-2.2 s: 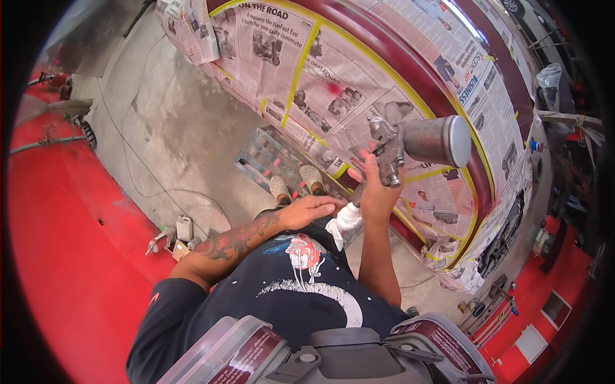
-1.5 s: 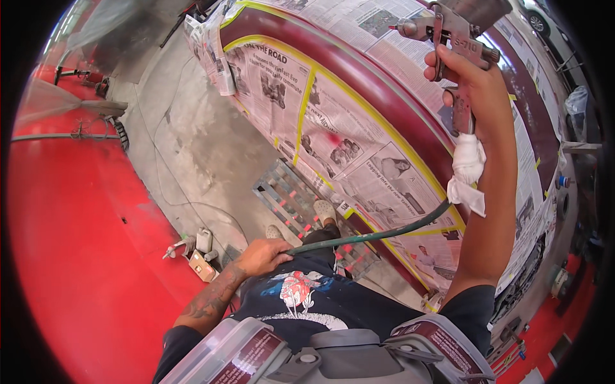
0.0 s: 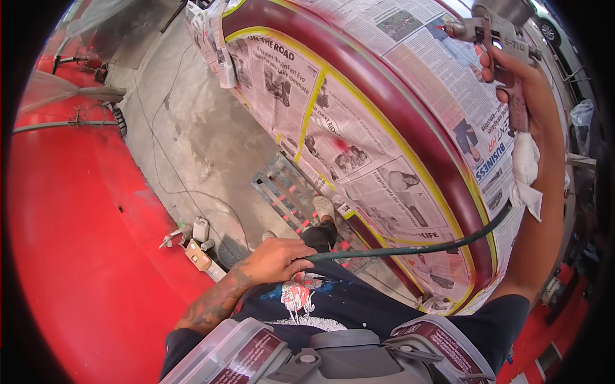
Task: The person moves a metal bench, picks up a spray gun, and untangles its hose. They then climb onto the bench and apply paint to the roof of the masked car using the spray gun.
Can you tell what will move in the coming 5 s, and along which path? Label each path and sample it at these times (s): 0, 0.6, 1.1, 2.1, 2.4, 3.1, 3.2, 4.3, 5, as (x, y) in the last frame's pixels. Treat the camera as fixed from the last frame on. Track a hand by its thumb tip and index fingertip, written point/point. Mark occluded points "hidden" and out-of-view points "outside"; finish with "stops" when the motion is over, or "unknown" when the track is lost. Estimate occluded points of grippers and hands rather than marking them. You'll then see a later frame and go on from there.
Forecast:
silver spray gun with paint cup: (502, 36) (489, 30) (550, 124) (505, 336) (524, 316) (550, 245) (550, 256) (555, 195) (526, 162)
green air hose: (413, 251) (416, 226) (431, 276) (379, 354) (412, 351) (454, 333) (459, 338) (458, 316) (447, 301)
left hand: (310, 267)/(313, 255) (313, 258)/(315, 246) (329, 268)/(333, 257) (309, 315)/(313, 305) (343, 323)/(345, 314) (376, 336)/(376, 327) (385, 338)/(385, 329) (376, 333)/(375, 322) (364, 335)/(362, 325)
right hand: (494, 46)/(483, 58) (479, 32)/(468, 39) (546, 139)/(528, 136) (490, 343)/(496, 327) (510, 325)/(511, 313) (540, 255)/(535, 245) (541, 266)/(537, 257) (544, 199)/(534, 195) (534, 134)/(526, 129)

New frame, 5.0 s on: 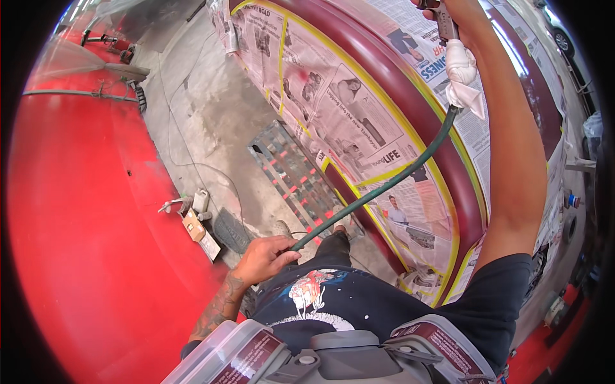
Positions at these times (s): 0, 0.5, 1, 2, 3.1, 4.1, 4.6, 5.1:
silver spray gun with paint cup: (444, 17) (529, 72) (553, 257) (549, 307) (555, 291) (560, 235) (538, 324) (532, 311)
green air hose: (389, 184) (422, 254) (427, 330) (407, 355) (424, 346) (444, 326) (415, 357) (363, 326)
left hand: (299, 258)/(300, 245) (320, 272)/(322, 260) (352, 304)/(355, 293) (340, 311)/(346, 301) (356, 312)/(362, 301) (363, 307)/(370, 295) (363, 318)/(370, 308) (300, 267)/(306, 257)
right hand: outside (521, 86)/(510, 80) (541, 267)/(537, 256) (533, 317)/(533, 304) (542, 300)/(540, 288) (551, 244)/(544, 236) (526, 331)/(529, 320) (507, 322)/(517, 296)

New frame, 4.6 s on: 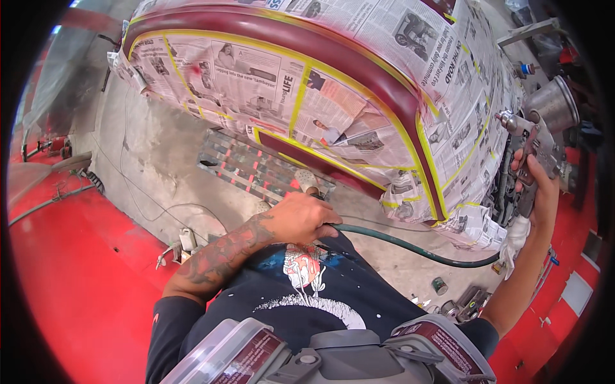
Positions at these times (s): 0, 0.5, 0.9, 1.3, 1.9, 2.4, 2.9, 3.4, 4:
silver spray gun with paint cup: (540, 139) (482, 74) (198, 129) (138, 145) (289, 212) (352, 264) (326, 263) (323, 279) (348, 312)
green air hose: (415, 250) (318, 232) (196, 208) (212, 227) (241, 258) (267, 282) (259, 276) (253, 276) (257, 248)
left hand: (333, 236)/(335, 223) (252, 218)/(254, 207) (212, 205)/(215, 196) (183, 207)/(190, 201) (253, 246)/(262, 247) (290, 268)/(296, 269) (274, 273)/(281, 271) (271, 277)/(276, 276) (252, 219)/(262, 216)
right hand: (531, 154)/(526, 144) (461, 105)/(453, 82) (179, 165)/(197, 121) (135, 179)/(136, 144) (254, 218)/(287, 201) (323, 259)/(346, 255) (298, 264)/(327, 255) (295, 273)/(325, 269) (319, 299)/(337, 299)

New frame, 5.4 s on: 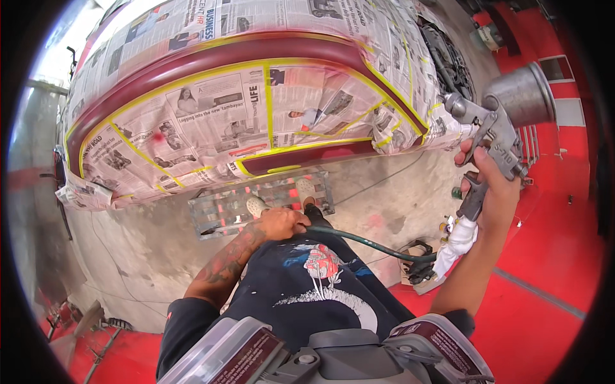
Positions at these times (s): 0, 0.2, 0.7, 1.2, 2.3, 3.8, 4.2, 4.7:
silver spray gun with paint cup: (498, 127) (502, 119) (497, 118) (499, 138) (405, 124) (107, 100) (37, 169) (47, 192)
green air hose: (370, 244) (377, 241) (381, 235) (379, 244) (354, 246) (189, 234) (124, 253) (129, 269)
left hand: (302, 231)/(306, 225) (307, 230)/(310, 223) (301, 229)/(304, 223) (298, 228)/(299, 222) (272, 239)/(272, 236) (191, 239)/(195, 238) (151, 250)/(156, 248) (145, 247)/(151, 242)
right hand: (479, 151)/(482, 141) (486, 133)/(487, 128) (483, 125)/(481, 121) (487, 150)/(483, 144) (389, 158)/(389, 138) (115, 131)/(117, 112) (47, 190)/(48, 173) (59, 212)/(59, 192)

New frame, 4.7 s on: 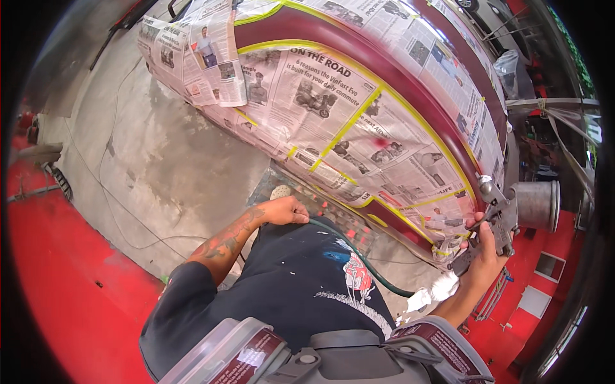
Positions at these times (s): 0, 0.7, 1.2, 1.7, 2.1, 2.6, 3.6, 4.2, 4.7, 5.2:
silver spray gun with paint cup: (504, 211) (506, 177) (521, 134) (499, 87) (522, 116) (535, 159) (526, 170) (513, 102) (489, 105) (487, 187)
green air hose: (360, 257) (325, 224) (338, 203) (344, 185) (353, 207) (357, 229) (351, 223) (354, 184) (353, 172) (352, 204)
left hand: (308, 218)/(308, 216) (254, 17)/(263, 14) (255, 11)/(265, 6) unknown
right hand: (486, 223)/(492, 212) (489, 190)/(492, 183) (504, 149)/(508, 147) (490, 104)/(486, 105) (513, 132)/(507, 132) (523, 176)/(519, 173) (513, 181)/(510, 180) (502, 120)/(496, 118) (475, 116)/(473, 116) (466, 202)/(469, 195)

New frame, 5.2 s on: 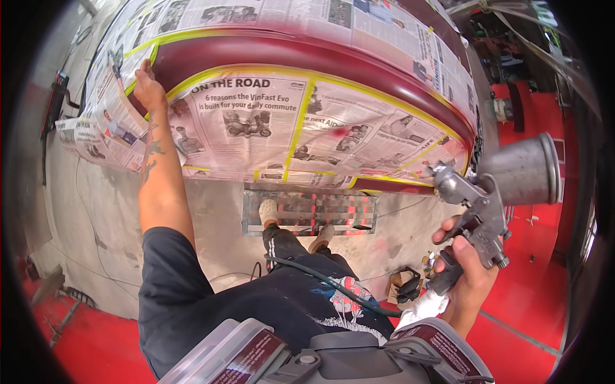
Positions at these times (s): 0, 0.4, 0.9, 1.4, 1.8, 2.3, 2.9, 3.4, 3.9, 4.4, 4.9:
silver spray gun with paint cup: (485, 204) (494, 237) (470, 282) (496, 228) (527, 205) (530, 198) (511, 226) (446, 281) (434, 296) (424, 258) (420, 246)
green air hose: (332, 282) (345, 286) (339, 277) (368, 280) (402, 288) (403, 285) (386, 285) (355, 289) (361, 288) (375, 272) (381, 265)
left hand: (136, 71)/(147, 60) (132, 83)/(141, 72) (265, 239)/(264, 236) (287, 254)/(278, 255) (300, 261)/(292, 264) (314, 261)/(303, 264) (301, 254)/(289, 256) (300, 249)/(288, 250) (317, 253)/(307, 250) (348, 246)/(337, 243) (354, 245)/(343, 241)
right hand: (461, 237)/(464, 213) (475, 251)/(480, 237) (462, 282)/(466, 274) (483, 236)/(482, 230) (521, 196)/(513, 187) (519, 203)/(511, 199) (497, 233)/(497, 223) (434, 285)/(439, 278) (425, 295)/(429, 293) (416, 261)/(420, 256) (413, 250)/(420, 245)

